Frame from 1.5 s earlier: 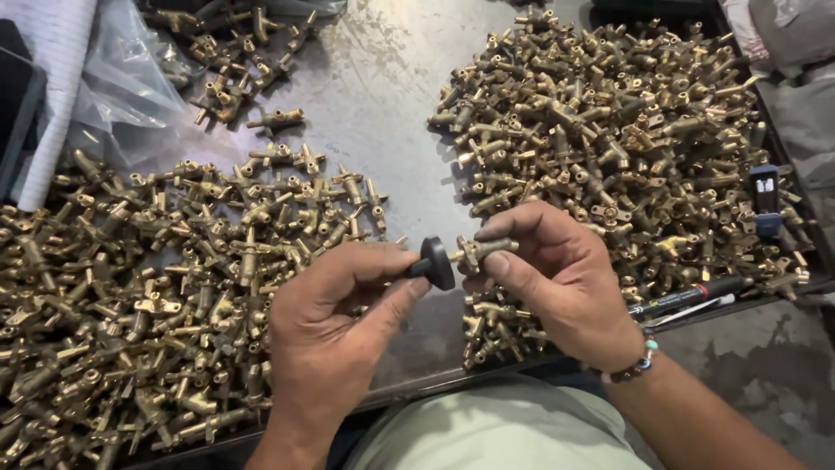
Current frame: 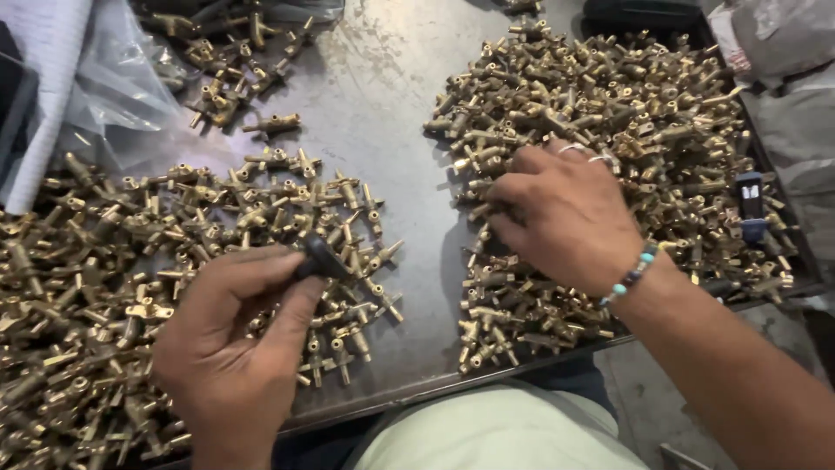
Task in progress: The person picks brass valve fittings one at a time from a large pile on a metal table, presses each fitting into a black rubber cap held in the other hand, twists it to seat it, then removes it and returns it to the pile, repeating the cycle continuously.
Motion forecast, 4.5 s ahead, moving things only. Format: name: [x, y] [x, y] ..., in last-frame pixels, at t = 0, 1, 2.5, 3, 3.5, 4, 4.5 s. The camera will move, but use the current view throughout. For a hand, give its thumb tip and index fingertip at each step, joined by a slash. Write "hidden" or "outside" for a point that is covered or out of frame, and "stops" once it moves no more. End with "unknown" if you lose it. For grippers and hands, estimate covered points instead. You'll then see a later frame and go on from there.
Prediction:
black rubber cap: [321, 257] [425, 275] [445, 282] [245, 219] [372, 243] [431, 262] [441, 284]
brass valve fitting: hidden [482, 238] [469, 282] hidden hidden hidden hidden
brass valve fitting: hidden hidden hidden hidden [473, 219] [468, 257] [468, 276]
left hand: [308, 281]/[283, 259] [409, 300]/[400, 274] [424, 300]/[422, 271] [249, 241]/[212, 235] [353, 270]/[339, 247] [415, 284]/[410, 259] [419, 299]/[418, 276]
right hand: [493, 214]/[498, 197] [506, 239]/[512, 231] [483, 283]/[471, 273] [457, 218]/[433, 163] [484, 244]/[487, 228] [494, 249]/[470, 246] [481, 280]/[464, 272]

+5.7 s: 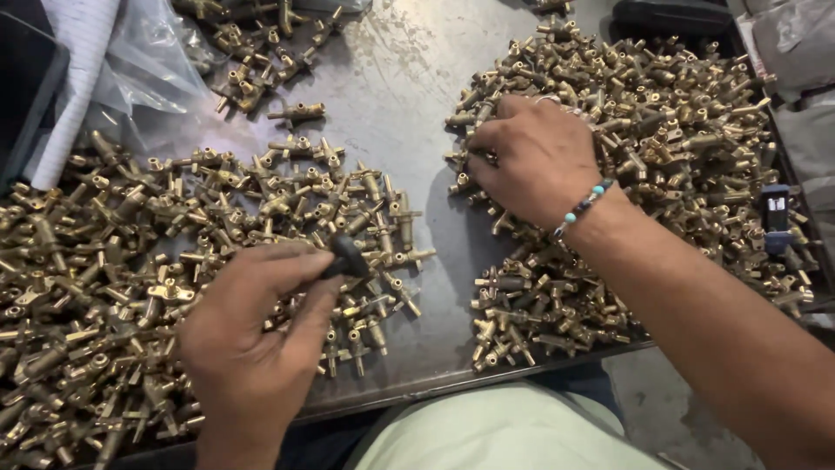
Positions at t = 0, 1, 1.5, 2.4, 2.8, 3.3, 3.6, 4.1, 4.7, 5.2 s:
black rubber cap: [346, 257] [449, 297] [462, 288] [393, 259] [446, 254] [440, 298] [465, 289] [296, 244] [428, 265] [474, 265]
brass valve fitting: hidden hidden hidden hidden [487, 245] [462, 293] [489, 286] hidden hidden hidden
brass valve fitting: hidden hidden hidden hidden hidden hidden hidden hidden [530, 186] [518, 252]
left hand: [330, 278]/[314, 256] [430, 299]/[429, 287] [434, 304]/[437, 273] [379, 283]/[364, 256] [429, 276]/[423, 251] [415, 304]/[418, 290] [444, 309]/[448, 287] [277, 265]/[248, 252] [411, 285]/[404, 261] [455, 285]/[453, 257]
right hand: [475, 161]/[481, 151] [489, 311]/[492, 284] [497, 272]/[487, 277] [472, 178]/[482, 168] [507, 247]/[501, 230] [486, 302]/[478, 286] [504, 285]/[490, 279] [470, 217]/[461, 187] [527, 189]/[542, 181] [545, 261]/[530, 238]

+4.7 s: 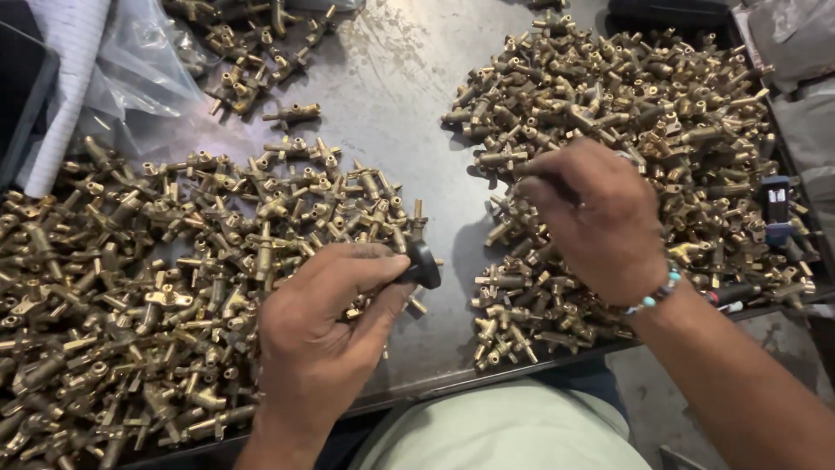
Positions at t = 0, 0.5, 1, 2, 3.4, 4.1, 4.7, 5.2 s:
black rubber cap: [421, 265] [467, 264] [476, 279] [328, 242] [469, 277] [478, 292] [357, 239] [456, 260]
brass valve fitting: [524, 183] [513, 249] [497, 277] hidden hidden hidden hidden hidden
brass valve fitting: hidden hidden hidden hidden [496, 200] [496, 200] [490, 194] [490, 237]
left hand: [405, 286]/[397, 262] [449, 284]/[447, 256] [452, 295]/[450, 268] [325, 268]/[294, 248] [445, 295]/[447, 266] [448, 311]/[462, 294] [340, 261]/[319, 242] [437, 284]/[434, 256]
right hand: [521, 186]/[536, 177] [539, 258]/[524, 235] [515, 295]/[508, 266] [490, 206]/[495, 179] [500, 273]/[485, 271] [505, 270]/[504, 297] [489, 210]/[501, 184] [500, 244]/[491, 228]

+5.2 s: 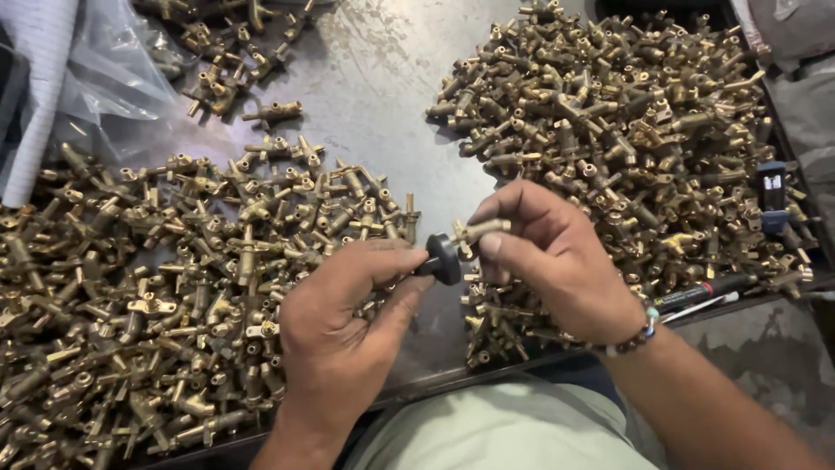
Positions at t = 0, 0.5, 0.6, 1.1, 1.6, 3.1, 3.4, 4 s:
black rubber cap: [441, 260] [446, 261] [449, 264] [449, 274] [441, 301] [346, 248] [399, 266] [475, 272]
brass valve fitting: [478, 234] [487, 251] [488, 250] [484, 264] [464, 300] [451, 226] stops
brass valve fitting: hidden hidden hidden [495, 224] [495, 224] [495, 224] [489, 220] [503, 265]
left hand: [424, 285]/[418, 257] [428, 284]/[420, 256] [430, 285]/[425, 257] [428, 293]/[426, 265] [415, 297]/[422, 284] [330, 278]/[310, 258] [381, 291]/[368, 267] [453, 295]/[454, 272]
right hand: [488, 241]/[479, 224] [504, 259]/[493, 240] [506, 257]/[494, 238] [499, 278]/[489, 254] [486, 307]/[480, 290] [487, 233]/[482, 204] [485, 225]/[492, 214] [516, 234]/[511, 244]

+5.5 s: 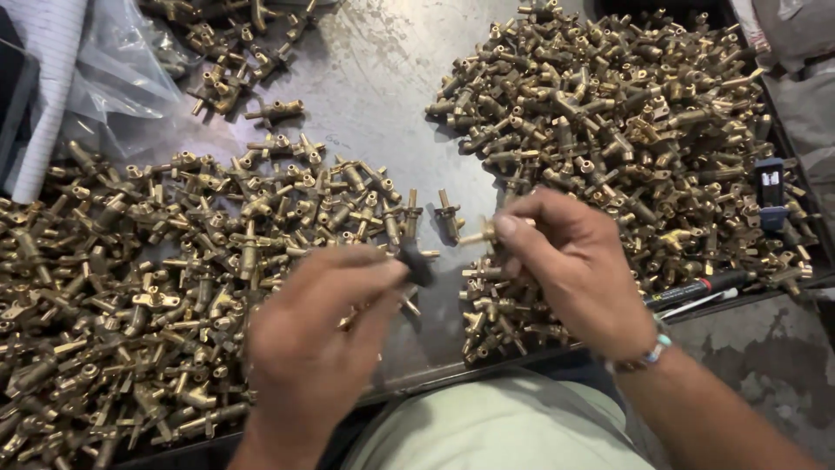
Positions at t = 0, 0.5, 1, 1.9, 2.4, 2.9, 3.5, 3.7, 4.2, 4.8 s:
black rubber cap: [415, 266] [378, 263] [299, 260] [290, 281] [442, 328] [403, 338] [392, 327] [404, 325] [464, 308] [444, 309]
brass valve fitting: [447, 218] [427, 206] [415, 150] hidden hidden hidden hidden hidden hidden hidden
brass valve fitting: hidden hidden hidden hidden hidden [455, 336] [455, 336] [461, 321] [499, 304] [472, 301]
heap of brass fittings: [162, 302] [162, 302] [162, 302] [110, 273] [161, 286] stops
left hand: [405, 288]/[396, 270] [365, 288]/[353, 265] [297, 286]/[266, 272] [290, 306]/[257, 296] [423, 350]/[422, 341] [391, 355]/[389, 341] [381, 351]/[372, 331] [390, 350]/[384, 329] [443, 330]/[441, 303] [421, 330]/[419, 302]
right hand: [507, 222]/[499, 232] [429, 228]/[454, 203] [412, 184]/[420, 163] [201, 234]/[231, 138] [460, 200]/[460, 160] [496, 289]/[488, 255] [480, 319]/[454, 280] [476, 332]/[468, 313] [531, 319]/[520, 294] [487, 318]/[481, 295]

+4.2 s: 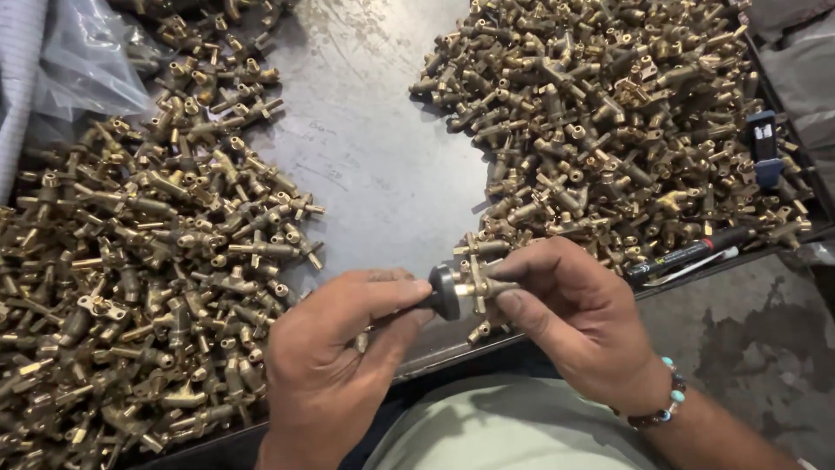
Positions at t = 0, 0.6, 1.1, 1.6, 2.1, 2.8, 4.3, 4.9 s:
black rubber cap: [444, 291] [425, 295] [217, 253] [333, 259] [396, 272] [419, 261] [310, 244] [415, 268]
brass valve fitting: [483, 286] [453, 284] [343, 216] hidden hidden hidden hidden hidden
brass valve fitting: hidden hidden hidden hidden [486, 225] [469, 258] [334, 261] hidden
left hand: [424, 316]/[419, 287] [403, 318]/[399, 289] [209, 290]/[158, 266] [329, 285]/[304, 261] [381, 293]/[374, 273] [402, 284]/[393, 258] [300, 267]/[283, 248] [399, 296]/[393, 268]
right hand: [516, 299]/[504, 274] [470, 301]/[463, 277] [428, 228]/[389, 175] [484, 259]/[468, 226] [503, 238]/[504, 211] [485, 276]/[477, 244] [463, 275]/[433, 243] [494, 204]/[497, 196]

